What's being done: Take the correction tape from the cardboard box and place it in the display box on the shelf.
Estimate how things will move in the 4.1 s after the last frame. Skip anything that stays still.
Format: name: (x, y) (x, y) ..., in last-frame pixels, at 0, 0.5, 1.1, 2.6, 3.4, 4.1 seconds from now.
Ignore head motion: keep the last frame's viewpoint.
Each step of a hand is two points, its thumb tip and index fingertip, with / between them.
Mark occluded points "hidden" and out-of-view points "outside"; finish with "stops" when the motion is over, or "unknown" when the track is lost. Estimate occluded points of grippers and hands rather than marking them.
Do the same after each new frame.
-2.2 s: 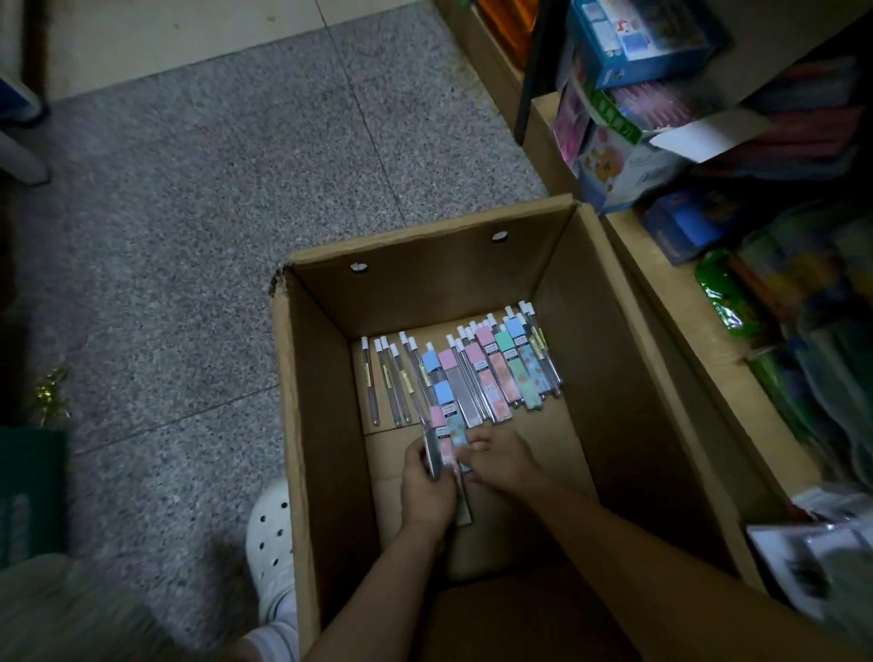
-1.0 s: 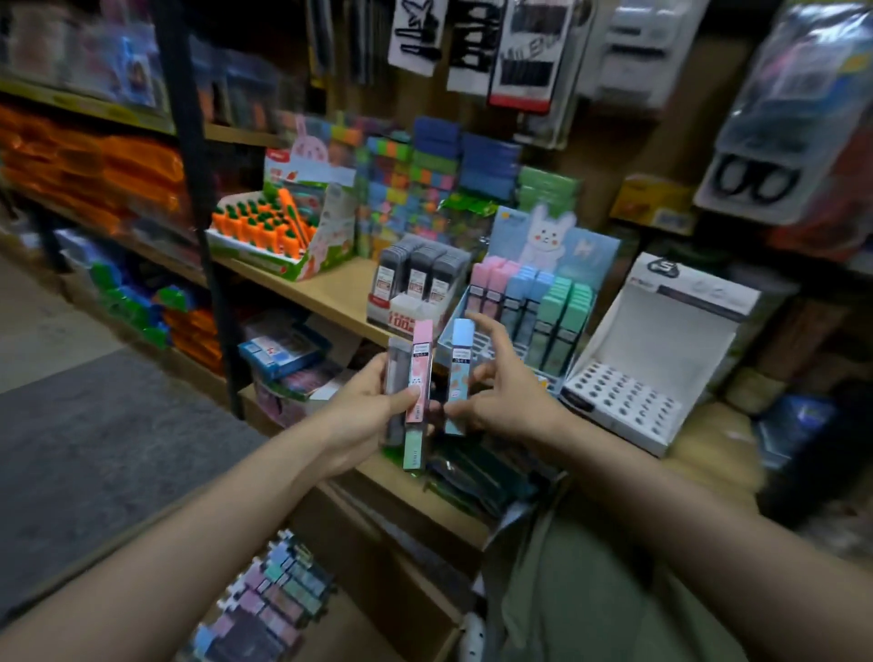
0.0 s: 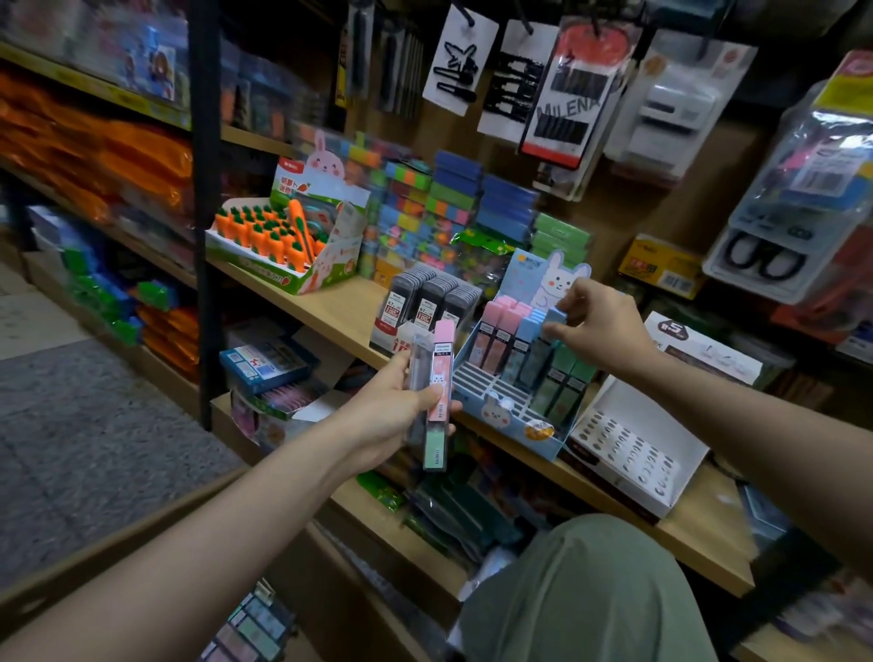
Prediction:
pink slim case: (441, 370) (437, 374) (441, 377) (483, 336) (490, 341) (497, 346)
green slim case: (435, 437) (433, 440) (431, 446) (412, 394) (446, 368) (577, 361)
grey labelled case: (419, 382) (415, 385) (419, 388) (388, 378) (378, 374) (418, 410)
left hand: (439, 387)/(443, 353) (436, 391)/(440, 361) (439, 394)/(440, 355) (417, 377)/(433, 378) (404, 370)/(423, 370) (438, 387)/(445, 394)
right hand: (542, 328)/(560, 315) (540, 328)/(554, 326) (533, 302)/(537, 285) (480, 326)/(488, 306) (446, 332)/(452, 333) (580, 338)/(590, 334)

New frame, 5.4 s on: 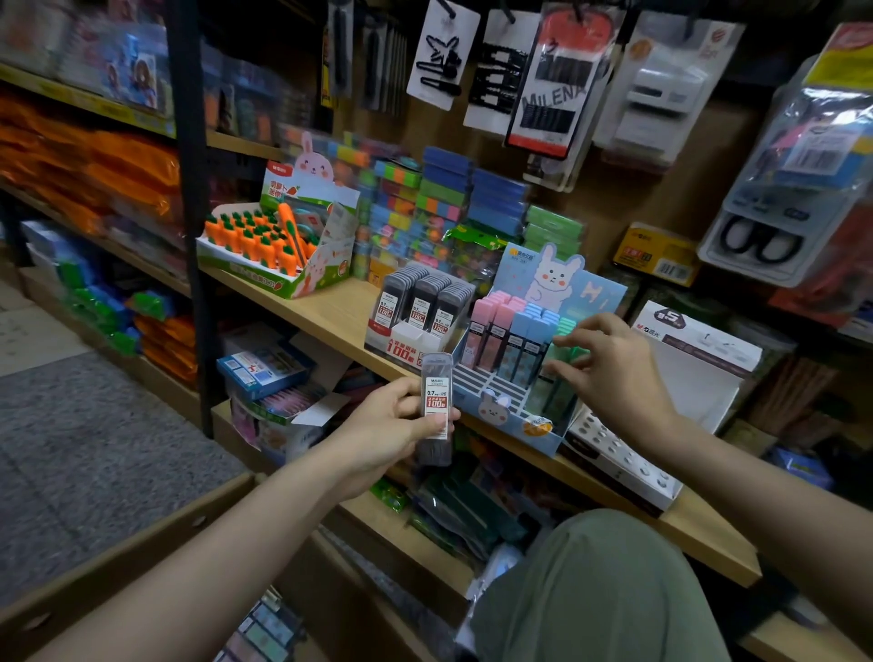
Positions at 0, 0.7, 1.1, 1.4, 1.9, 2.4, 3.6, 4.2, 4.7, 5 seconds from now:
grey labelled case: (435, 408) (430, 291) (404, 288) (393, 309) (389, 308) stops
blue slim case: hidden hidden hidden hidden hidden hidden (226, 632) (235, 643) (243, 652) (246, 651)
green slim case: hidden hidden hidden hidden hidden hidden (221, 656) outside outside outside
left hand: (445, 414)/(450, 387) (378, 331)/(364, 323) (394, 333)/(377, 305) (393, 333)/(375, 309) (389, 336)/(374, 308) (211, 613)/(220, 613) outside outside outside outside
right hand: (548, 365)/(556, 342) (439, 254)/(446, 244) (412, 249)/(417, 240) (391, 286)/(399, 275) (402, 285)/(395, 264) (281, 581)/(267, 580) outside/(233, 630) outside/(242, 635) outside/(250, 649) outside/(250, 659)

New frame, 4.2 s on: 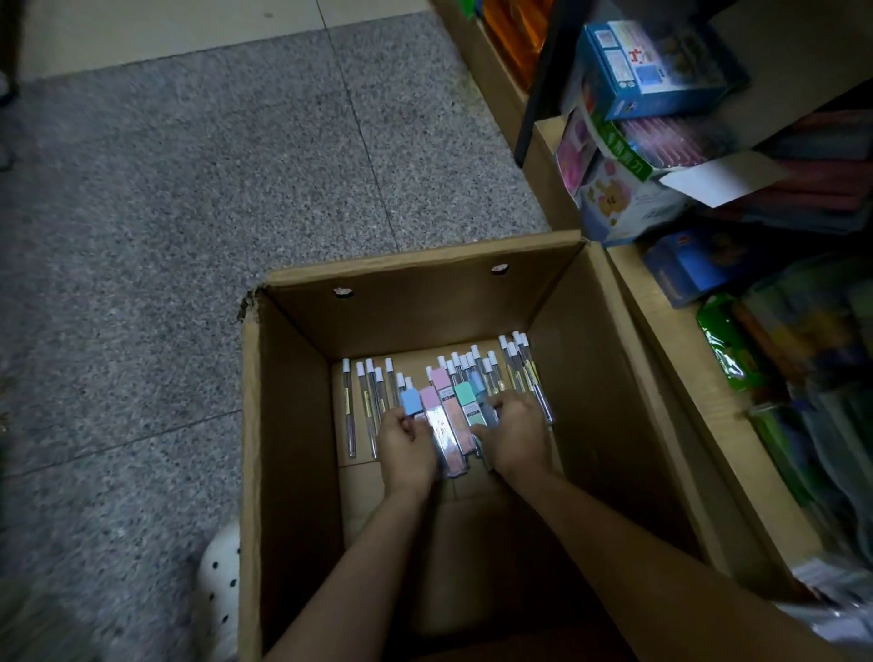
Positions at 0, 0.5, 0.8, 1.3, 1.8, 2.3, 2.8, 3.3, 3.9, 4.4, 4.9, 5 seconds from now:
blue slim case: (484, 403) (489, 415) (491, 416) (519, 434) outside hidden hidden hidden hidden hidden hidden hidden
green slim case: (472, 412) (475, 440) (473, 446) (494, 439) outside hidden hidden hidden hidden hidden hidden hidden
pink slim case: (458, 423) (443, 417) (444, 417) (453, 427) (748, 377) hidden hidden hidden hidden hidden hidden hidden
blue slim case: (413, 412) (425, 418) (426, 424) (431, 410) (655, 338) hidden hidden hidden hidden outside hidden hidden
left hand: (416, 416)/(417, 409) (452, 434)/(426, 406) (446, 429)/(431, 417) (461, 411)/(454, 400) (786, 303)/(788, 330) unknown
right hand: (474, 425)/(491, 398) (472, 439)/(494, 414) (468, 449)/(491, 422) (488, 449)/(513, 426) outside unknown

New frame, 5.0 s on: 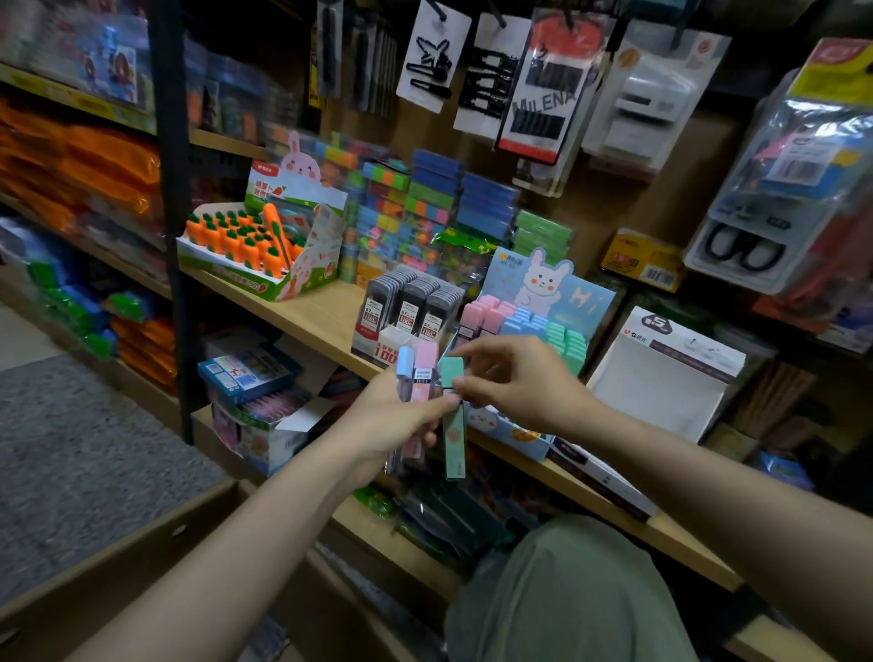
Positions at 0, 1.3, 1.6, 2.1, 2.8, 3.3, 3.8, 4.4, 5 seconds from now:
green slim case: (453, 418) (558, 392) (552, 396) stops
pink slim case: (420, 396) (442, 425) (451, 411) (472, 368) (481, 337) (481, 342) stops
blue slim case: (402, 399) (423, 431) (426, 429) (409, 418) (410, 407) (416, 397) (428, 384) (534, 333) (521, 358)
left hand: (455, 396)/(456, 380) (456, 421)/(471, 412) (460, 401)/(471, 392) (436, 388)/(455, 385) (436, 406)/(436, 383) (427, 396)/(431, 371) (435, 383)/(445, 376) (469, 428)/(474, 378) (456, 442)/(468, 382)
right hand: (451, 383)/(448, 359) (564, 383)/(574, 367) (565, 376)/(574, 359) (481, 334)/(484, 318) (488, 311)/(488, 299) (484, 318)/(488, 308) (476, 295)/(481, 285) (542, 296)/(553, 287) (524, 332)/(533, 322)

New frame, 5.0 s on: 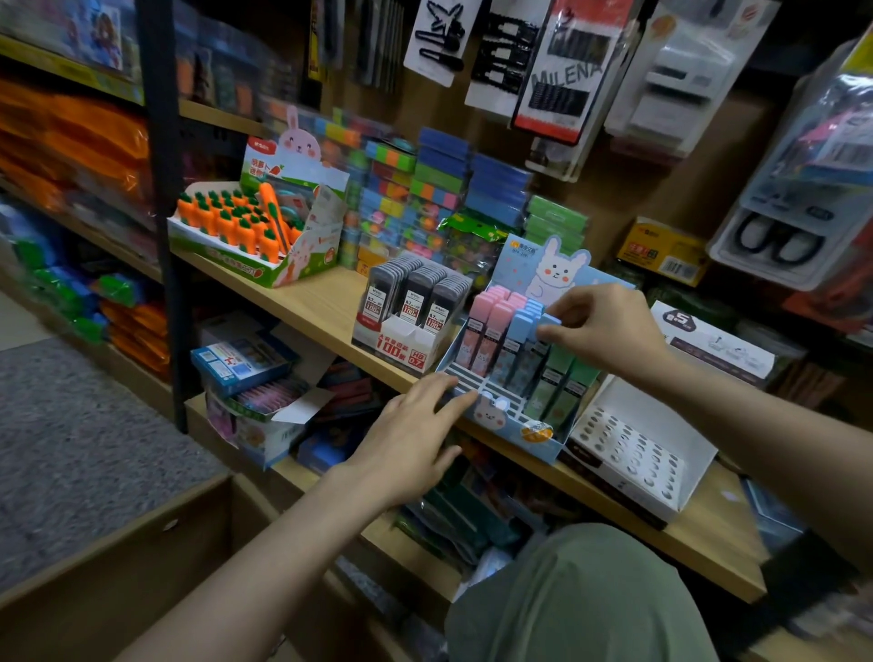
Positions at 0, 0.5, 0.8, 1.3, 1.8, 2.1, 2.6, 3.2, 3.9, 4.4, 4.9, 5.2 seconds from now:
pink slim case: hidden hidden hidden outside outside outside outside (265, 528) (546, 307) (488, 334) (468, 338) (467, 337)
pink slim case: hidden hidden hidden outside outside outside outside (215, 519) (401, 378) (420, 380) (406, 376) (421, 380)
left hand: (463, 442)/(477, 379) (463, 444)/(477, 379) (433, 452)/(446, 401) outside outside outside outside (212, 523)/(232, 530) (415, 378)/(422, 375) (430, 380)/(434, 373) (414, 378)/(415, 367) (430, 379)/(432, 365)
right hand: (538, 326)/(547, 316) (533, 325)/(543, 325) (504, 307)/(494, 303) (232, 634)/(235, 625) outside outside outside (249, 551)/(271, 474) (549, 292)/(586, 259) (489, 322)/(500, 293) (471, 329)/(479, 307) (473, 304)/(474, 289)

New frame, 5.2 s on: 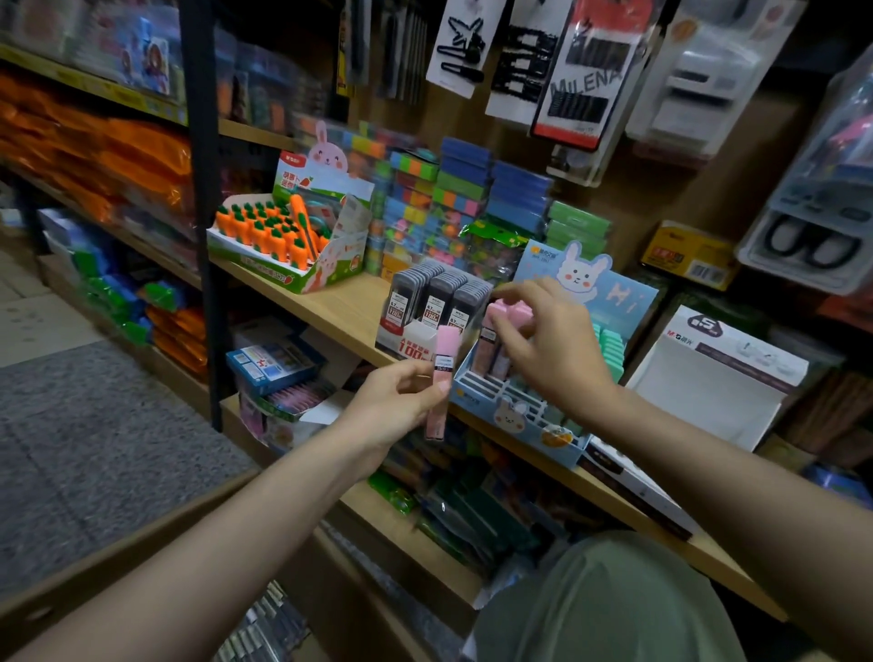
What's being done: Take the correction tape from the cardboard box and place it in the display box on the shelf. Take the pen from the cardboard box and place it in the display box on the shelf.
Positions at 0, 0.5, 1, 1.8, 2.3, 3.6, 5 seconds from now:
pink slim case: (441, 382) (534, 328) (515, 340) (518, 340) (518, 340) hidden hidden
bunch of white-capped pens: (266, 628) (266, 628) (266, 628) (266, 628) (266, 628) outside (217, 659)
left hand: (449, 381)/(452, 368) (471, 393)/(447, 359) (491, 381)/(463, 365) (522, 348)/(509, 293) (510, 323)/(520, 287) outside outside
right hand: (492, 309)/(493, 294) (537, 298)/(550, 285) (513, 314)/(521, 304) (528, 321)/(527, 293) (542, 305)/(536, 287) (246, 660)/(261, 597) (260, 625)/(268, 607)

